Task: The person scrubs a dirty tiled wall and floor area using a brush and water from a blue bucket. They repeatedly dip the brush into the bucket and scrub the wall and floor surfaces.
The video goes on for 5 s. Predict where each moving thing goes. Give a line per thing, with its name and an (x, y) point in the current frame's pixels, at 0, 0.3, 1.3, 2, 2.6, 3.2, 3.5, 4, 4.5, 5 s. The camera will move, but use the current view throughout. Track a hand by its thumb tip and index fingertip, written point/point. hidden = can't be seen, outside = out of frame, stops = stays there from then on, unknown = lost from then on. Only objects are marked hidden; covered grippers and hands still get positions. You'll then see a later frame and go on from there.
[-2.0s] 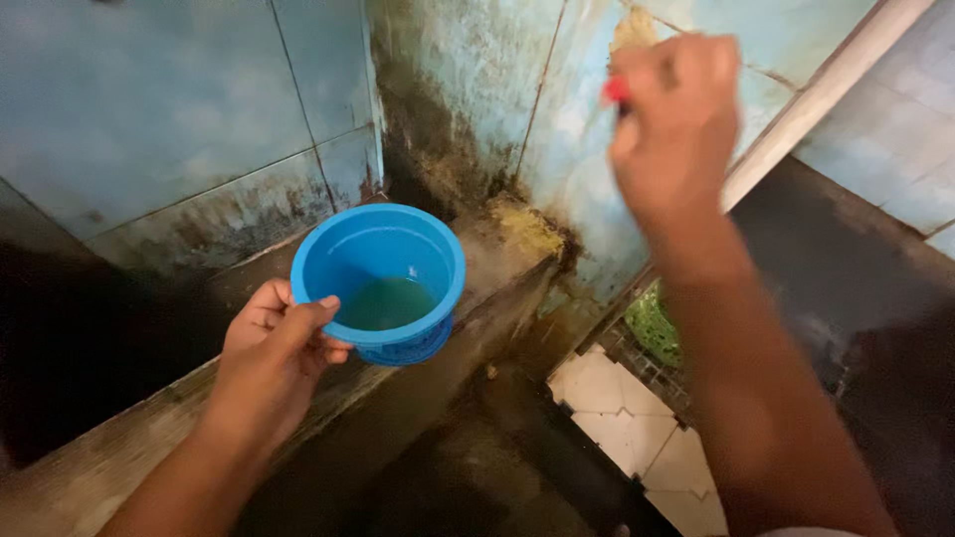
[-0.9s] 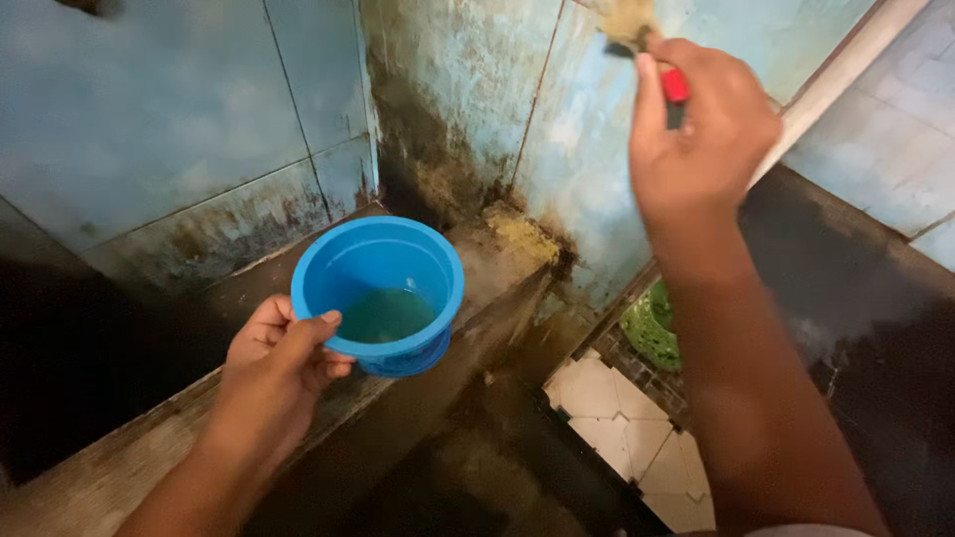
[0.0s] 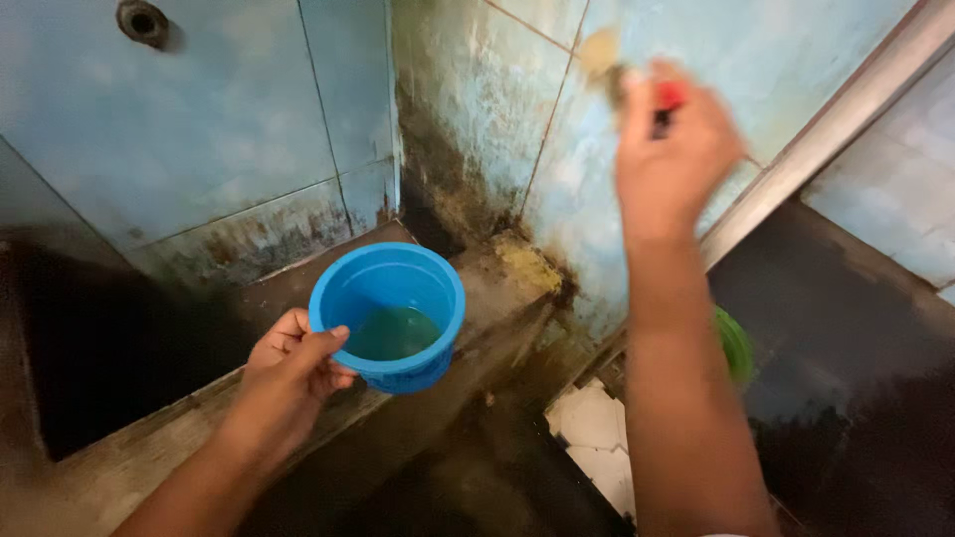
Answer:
small blue plastic bucket: (388, 315) (392, 319) (431, 337) (439, 346) (429, 336) (412, 336) (412, 340) (415, 338) (412, 338) (414, 347)
paintbrush with red-tipped handle: (627, 81) (562, 115) (681, 197) (732, 173) (635, 270) (577, 329) (580, 330) (577, 344) (567, 358) (566, 351)
left hand: (336, 330)/(326, 333) (340, 331)/(328, 334) (383, 352)/(371, 354) (395, 357)/(379, 360) (383, 349)/(366, 352) (367, 349)/(353, 347) (368, 355)/(353, 354) (368, 353)/(354, 350) (368, 354)/(355, 352) (369, 360)/(356, 359)
right hand: (627, 90)/(639, 107) (579, 108)/(585, 107) (686, 211)/(679, 218) (740, 211)/(730, 195) (621, 297)/(634, 296) (578, 352)/(584, 357) (581, 356)/(588, 350) (579, 362)/(585, 356) (572, 369)/(569, 362) (568, 370)/(566, 364)

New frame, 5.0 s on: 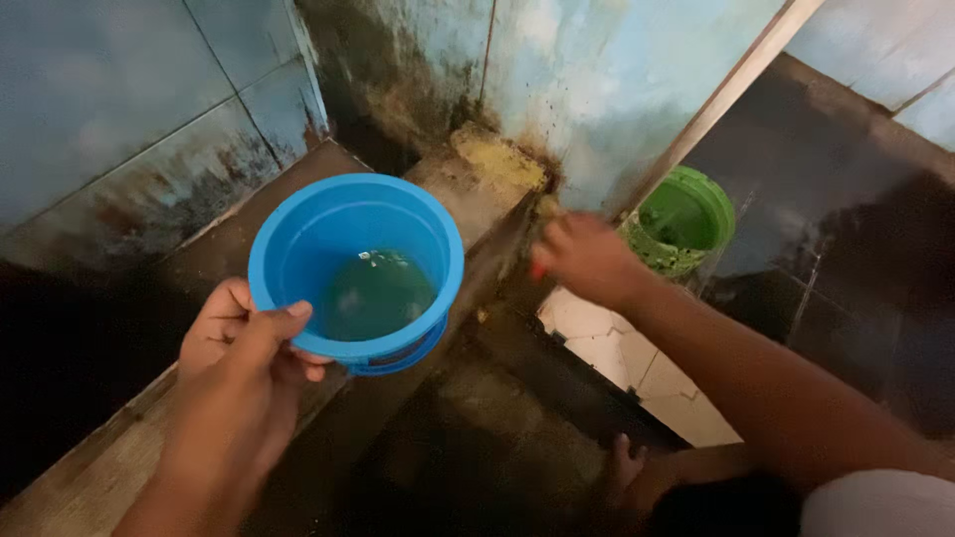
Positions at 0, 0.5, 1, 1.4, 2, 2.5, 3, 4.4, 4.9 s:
small blue plastic bucket: (357, 273) (359, 270) (353, 268) (359, 266) (350, 267) (345, 261) (353, 256) (212, 384) (168, 376)
paintbrush with red-tipped handle: (545, 233) (547, 243) (540, 239) (554, 198) (539, 175) (443, 110) (459, 128) (515, 112) hidden
left hand: (297, 304)/(279, 307) (297, 300)/(279, 304) (292, 300)/(275, 300) (296, 298)/(278, 299) (289, 300)/(272, 302) (279, 294)/(257, 300) (287, 289)/(265, 295) (161, 383)/(151, 386) (350, 311)/(347, 307)
right hand: (549, 254)/(546, 247) (554, 253)/(547, 241) (558, 242)/(545, 227) (560, 215)/(563, 210) (547, 198)/(538, 178) (461, 137)/(446, 116) (476, 153)/(451, 127) (508, 156)/(508, 133) unknown

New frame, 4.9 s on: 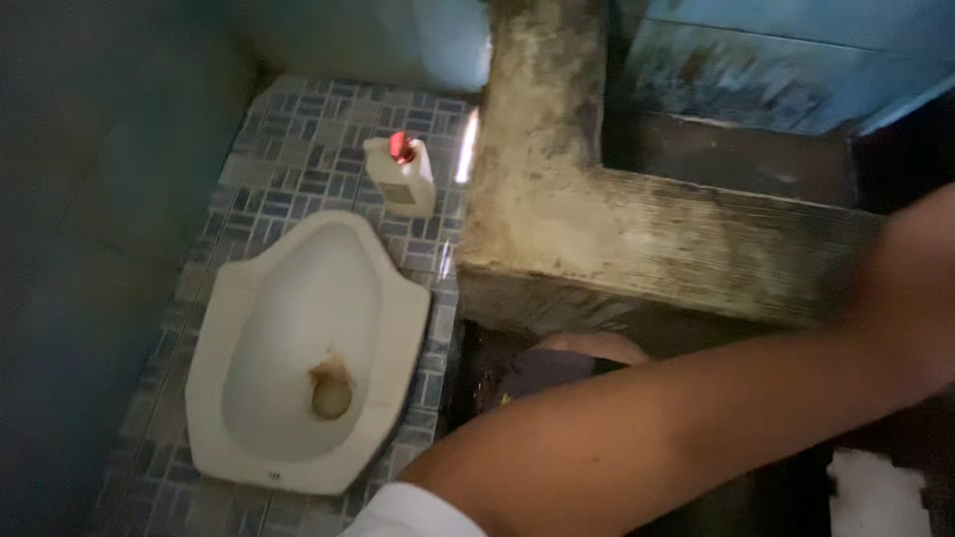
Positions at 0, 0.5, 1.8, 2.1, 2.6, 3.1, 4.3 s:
small blue plastic bucket: outside outside (924, 271) (927, 270) (917, 268) (915, 263) (953, 429)
left hand: outside (909, 196)/(864, 191) (871, 260)/(838, 254) (872, 260)/(841, 253) (866, 255)/(842, 246) (859, 250)/(834, 242) (907, 397)/(897, 375)

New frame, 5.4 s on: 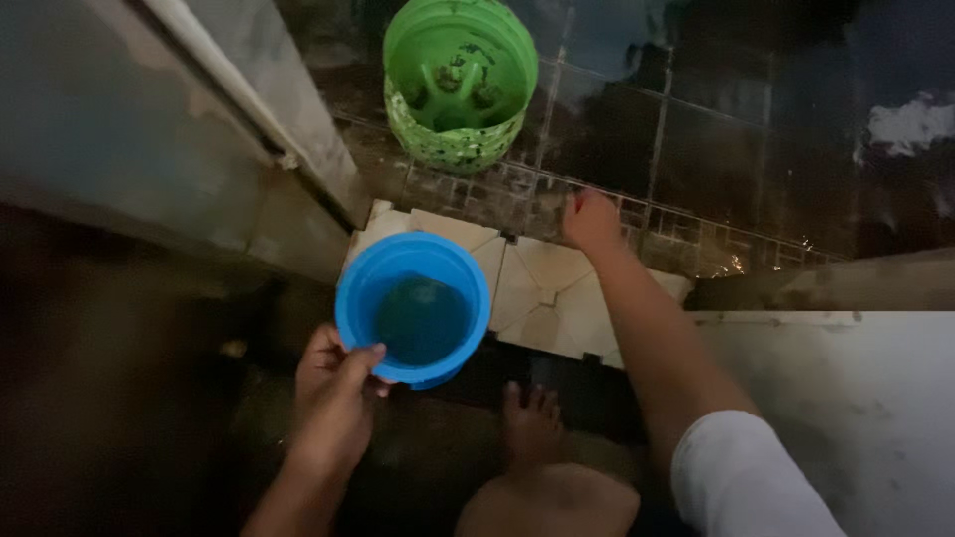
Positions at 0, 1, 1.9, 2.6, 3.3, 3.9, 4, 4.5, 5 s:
small blue plastic bucket: (413, 309) (405, 307) (401, 313) (406, 305) (410, 307) (411, 304) (406, 311) (389, 329) (142, 504)
paintbrush with red-tipped handle: (576, 201) (568, 227) (549, 286) (595, 244) (582, 225) (568, 270) (569, 282) (555, 269) (507, 275)
left hand: (377, 343)/(362, 341) (364, 342)/(347, 340) (361, 343)/(350, 337) (364, 342)/(352, 335) (366, 341)/(353, 335) (368, 345)/(354, 334) (366, 340)/(352, 330) (336, 371)/(319, 360) outside
right hand: (572, 194)/(581, 203) (572, 242)/(578, 248) (548, 285)/(559, 297) (581, 249)/(581, 237) (585, 232)/(590, 225) (574, 282)/(576, 293) (572, 277)/(572, 283) (541, 299)/(541, 288) (503, 278)/(503, 267)

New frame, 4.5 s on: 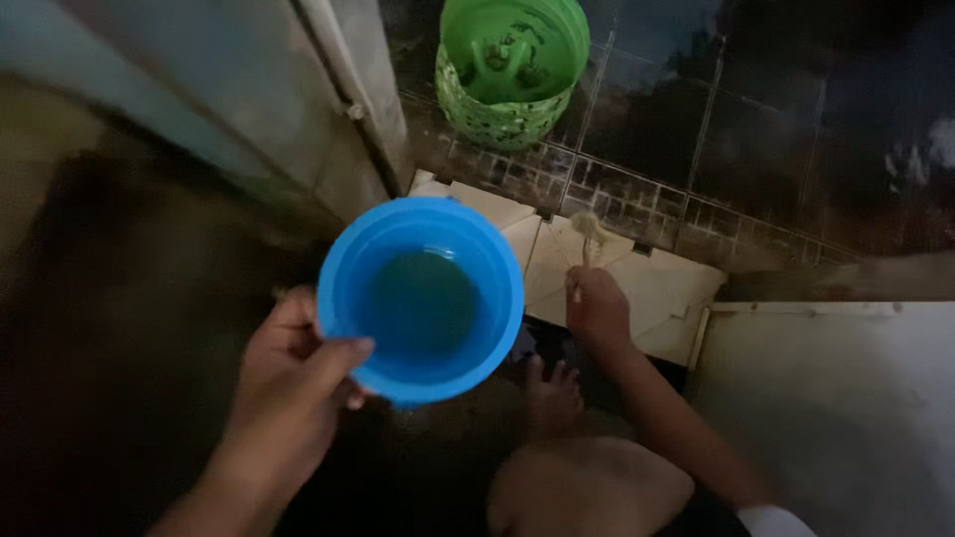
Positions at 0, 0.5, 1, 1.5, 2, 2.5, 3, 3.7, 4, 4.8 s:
small blue plastic bucket: (421, 300) (159, 461) outside hidden hidden hidden hidden hidden hidden hidden
paintbrush with red-tipped handle: (586, 254) (537, 256) hidden hidden hidden hidden hidden hidden hidden hidden
left hand: (364, 340)/(346, 326) outside outside unknown
right hand: (569, 284)/(569, 272) (533, 259)/(533, 247) unknown

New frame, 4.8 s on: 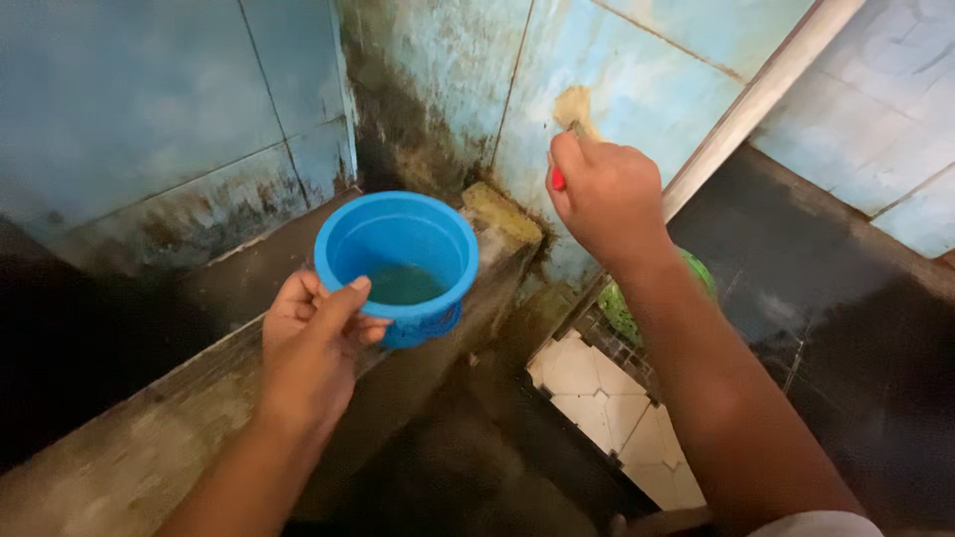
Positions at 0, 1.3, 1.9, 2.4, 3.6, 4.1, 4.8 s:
small blue plastic bucket: (397, 267) (403, 270) (400, 269) (403, 270) (408, 264) (431, 272) (448, 280)
paintbrush with red-tipped handle: (570, 136) (653, 48) (560, 108) (562, 155) (586, 249) (600, 260) (600, 227)
left hand: (356, 283)/(335, 293) (357, 287)/(334, 302) (357, 286)/(338, 300) (355, 287)/(336, 303) (363, 278)/(344, 287) (389, 289)/(371, 293) (406, 300)/(392, 299)
right hand: (563, 149)/(574, 152) (653, 51)/(641, 62) (565, 95)/(567, 103) (569, 155)/(567, 161) (585, 256)/(591, 256) (612, 273)/(609, 266) (601, 249)/(612, 248)

